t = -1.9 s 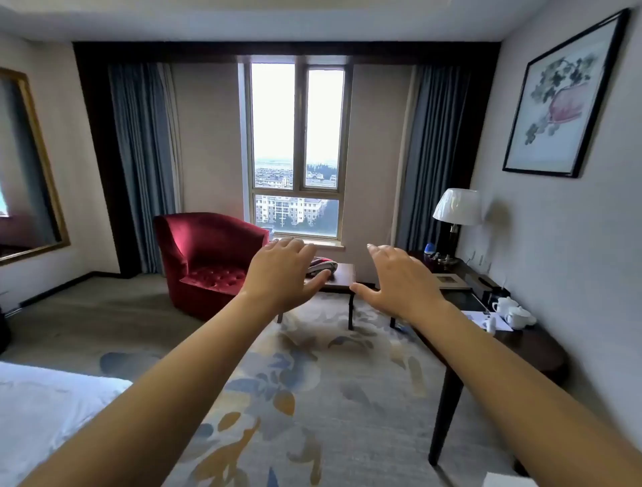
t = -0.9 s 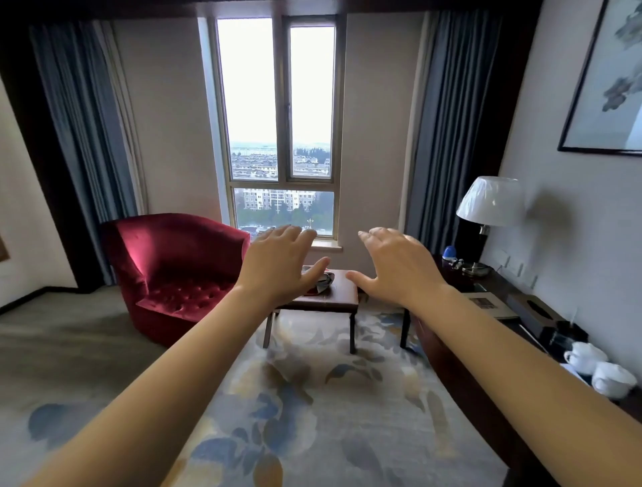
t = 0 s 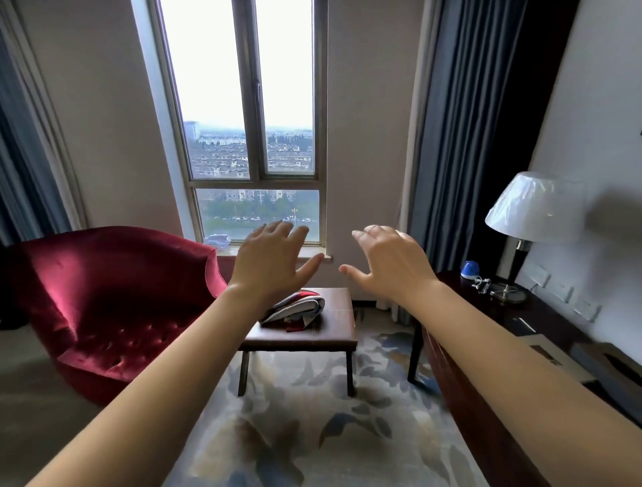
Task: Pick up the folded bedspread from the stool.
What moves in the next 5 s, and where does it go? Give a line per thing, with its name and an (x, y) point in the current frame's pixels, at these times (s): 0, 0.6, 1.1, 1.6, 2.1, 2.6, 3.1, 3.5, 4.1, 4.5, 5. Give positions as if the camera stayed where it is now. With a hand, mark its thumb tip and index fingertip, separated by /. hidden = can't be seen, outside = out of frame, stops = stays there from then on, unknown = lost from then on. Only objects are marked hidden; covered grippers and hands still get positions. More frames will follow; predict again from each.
red, blue and gray striped bedspread: (294, 309) (294, 309) (294, 309) (294, 309) (294, 309) (294, 309) (294, 309) (293, 308) (292, 311) (291, 294) (287, 242)
left hand: (319, 254)/(302, 234) (318, 203)/(307, 193) (313, 190)/(303, 184) (301, 191)/(294, 188) (299, 213)/(292, 214) (294, 256)/(288, 258) (293, 289)/(286, 287) (289, 312)/(290, 295) (287, 308)/(287, 303) (287, 291)/(285, 285) (284, 241)/(281, 234)
right hand: (340, 266)/(357, 236) (327, 209)/(334, 192) (319, 195)/(324, 185) (308, 193)/(313, 187) (303, 214)/(305, 210) (302, 257)/(304, 253) (299, 294)/(297, 283) (305, 309)/(296, 291) (306, 304)/(299, 300) (303, 287)/(297, 284) (299, 238)/(294, 233)

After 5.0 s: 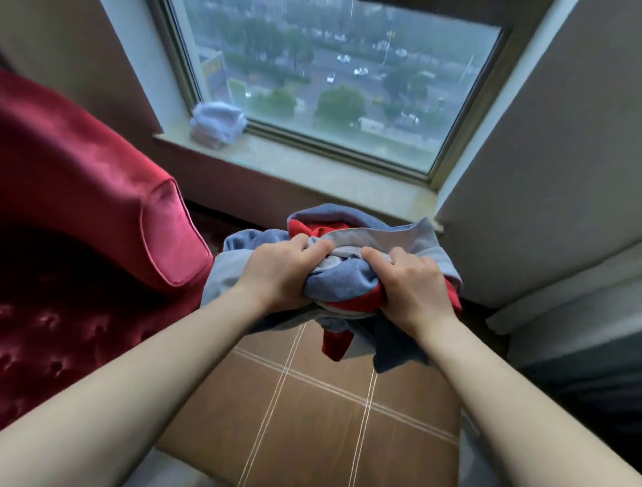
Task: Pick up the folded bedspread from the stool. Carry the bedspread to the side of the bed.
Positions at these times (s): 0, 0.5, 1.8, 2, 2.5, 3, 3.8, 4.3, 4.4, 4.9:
red, blue and gray striped bedspread: (337, 281) (352, 131) hidden hidden hidden hidden hidden hidden hidden hidden
left hand: (325, 290)/(324, 249) (325, 146)/(328, 51) unknown
right hand: (387, 287)/(373, 257) (447, 132)/(419, 68) unknown

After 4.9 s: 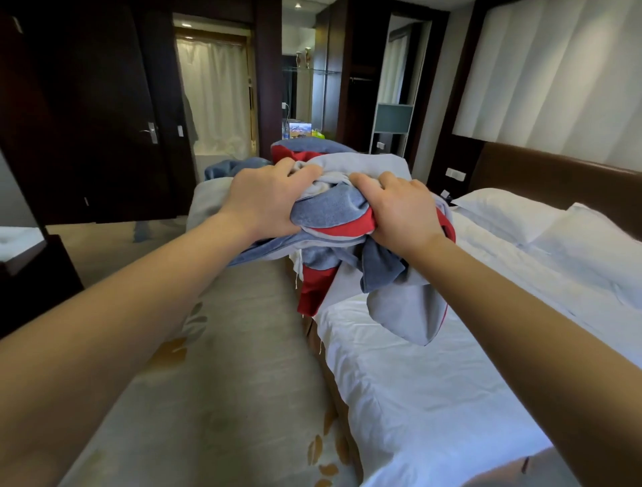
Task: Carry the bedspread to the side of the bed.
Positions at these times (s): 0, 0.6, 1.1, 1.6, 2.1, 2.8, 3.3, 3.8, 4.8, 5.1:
red, blue and gray striped bedspread: (329, 218) (322, 191) (317, 172) (325, 154) (336, 153) (358, 150) (383, 147) (396, 159) (403, 183) (401, 197)
left hand: (307, 217)/(310, 170) (306, 189)/(311, 159) (307, 171)/(310, 147) (318, 155)/(321, 133) (329, 152)/(334, 134) (353, 148)/(360, 134) (379, 148)/(386, 131) (390, 158)/(401, 144) (399, 183)/(410, 174) (397, 197)/(408, 188)
right hand: (367, 215)/(357, 177) (345, 189)/(341, 165) (337, 172)/(334, 153) (342, 155)/(339, 139) (348, 152)/(348, 140) (369, 150)/(371, 138) (392, 148)/(395, 136) (405, 161)/(409, 150) (411, 188)/(414, 176) (409, 200)/(413, 191)

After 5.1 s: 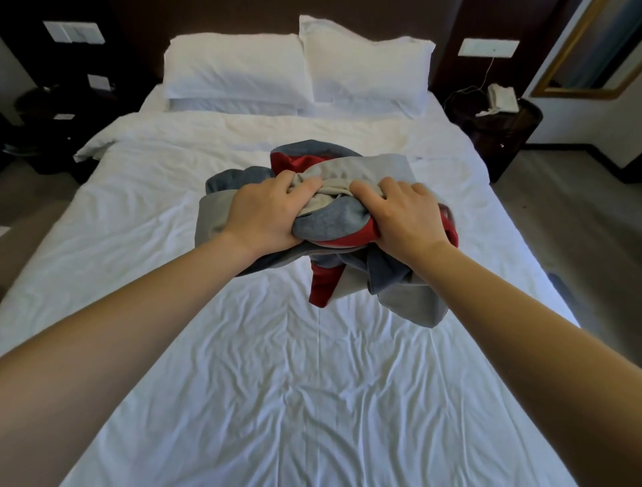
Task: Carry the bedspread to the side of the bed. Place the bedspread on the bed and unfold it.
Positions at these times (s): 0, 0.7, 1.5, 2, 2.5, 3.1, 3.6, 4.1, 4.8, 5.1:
red, blue and gray striped bedspread: (331, 221) (332, 272) (330, 307) (329, 323) (327, 326) (328, 327) (331, 324) (332, 327) (329, 353) (328, 357)
left hand: (315, 230)/(315, 182) (320, 278)/(321, 247) (319, 307)/(318, 285) (313, 328)/(313, 305) (310, 333)/(310, 308) (312, 337)/(314, 305) (316, 348)/(315, 321) (314, 344)/(317, 336) (295, 406)/(302, 396) (301, 401)/(299, 404)
right hand: (371, 216)/(359, 185) (361, 272)/(354, 249) (353, 306)/(346, 287) (350, 326)/(339, 308) (347, 334)/(336, 309) (348, 336)/(337, 309) (346, 341)/(341, 315) (359, 349)/(348, 333) (348, 417)/(337, 398) (349, 419)/(345, 401)

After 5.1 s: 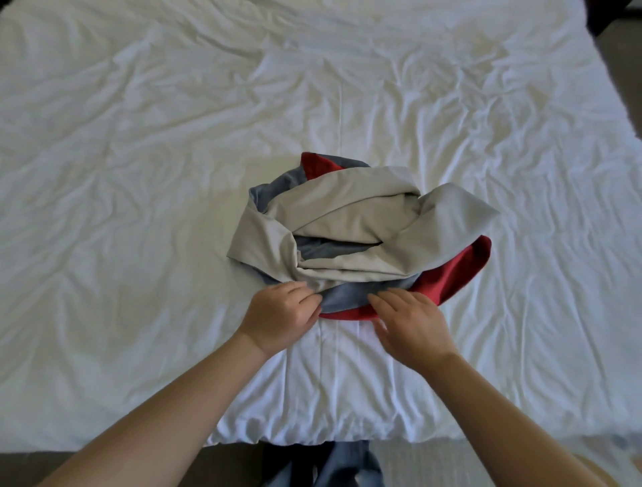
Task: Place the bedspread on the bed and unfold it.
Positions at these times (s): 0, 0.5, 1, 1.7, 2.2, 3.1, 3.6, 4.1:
red, blue and gray striped bedspread: (356, 244) (360, 239) (365, 232) (364, 224) (295, 214) (249, 226) (226, 227) (196, 225)
left hand: (317, 298)/(313, 301) (360, 289)/(362, 258) (401, 249)/(403, 239) (356, 214)/(365, 203) (211, 214)/(219, 196) (206, 203)/(210, 183) (138, 228)/(144, 220) (78, 239)/(87, 227)
right hand: (381, 324)/(378, 302) (422, 256)/(403, 232) (433, 247)/(413, 225) (406, 217)/(392, 206) (248, 189)/(236, 177) (264, 189)/(248, 162) (243, 186)/(233, 182) (157, 183)/(153, 183)

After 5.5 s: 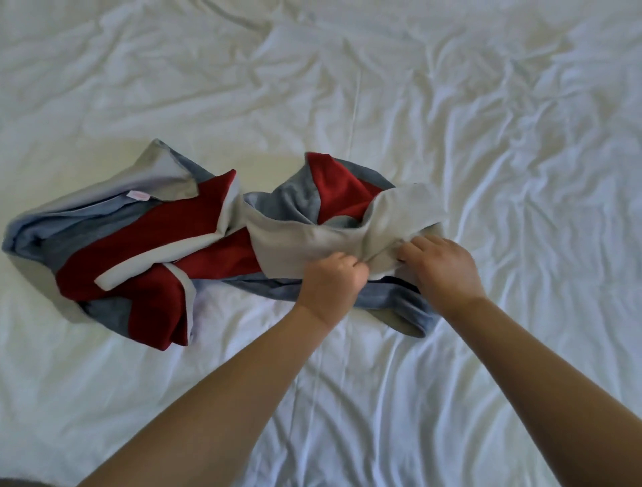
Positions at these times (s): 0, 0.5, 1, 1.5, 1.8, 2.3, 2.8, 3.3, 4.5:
red, blue and gray striped bedspread: (256, 249) (277, 249) (283, 245) (338, 253) (357, 256) (310, 248) (286, 249) (287, 248) (374, 230)
left hand: (339, 291)/(348, 292) (418, 298)/(412, 294) (348, 240)/(347, 232) (446, 256)/(458, 247) (477, 263)/(485, 259) (367, 243)/(367, 215) (332, 226)/(323, 207) (300, 235)/(287, 238) (406, 154)/(405, 151)
right hand: (419, 275)/(414, 267) (474, 289)/(466, 275) (391, 239)/(371, 218) (511, 274)/(498, 254) (533, 280)/(522, 268) (390, 252)/(389, 212) (348, 227)/(346, 207) (357, 197)/(353, 195) (491, 188)/(471, 156)

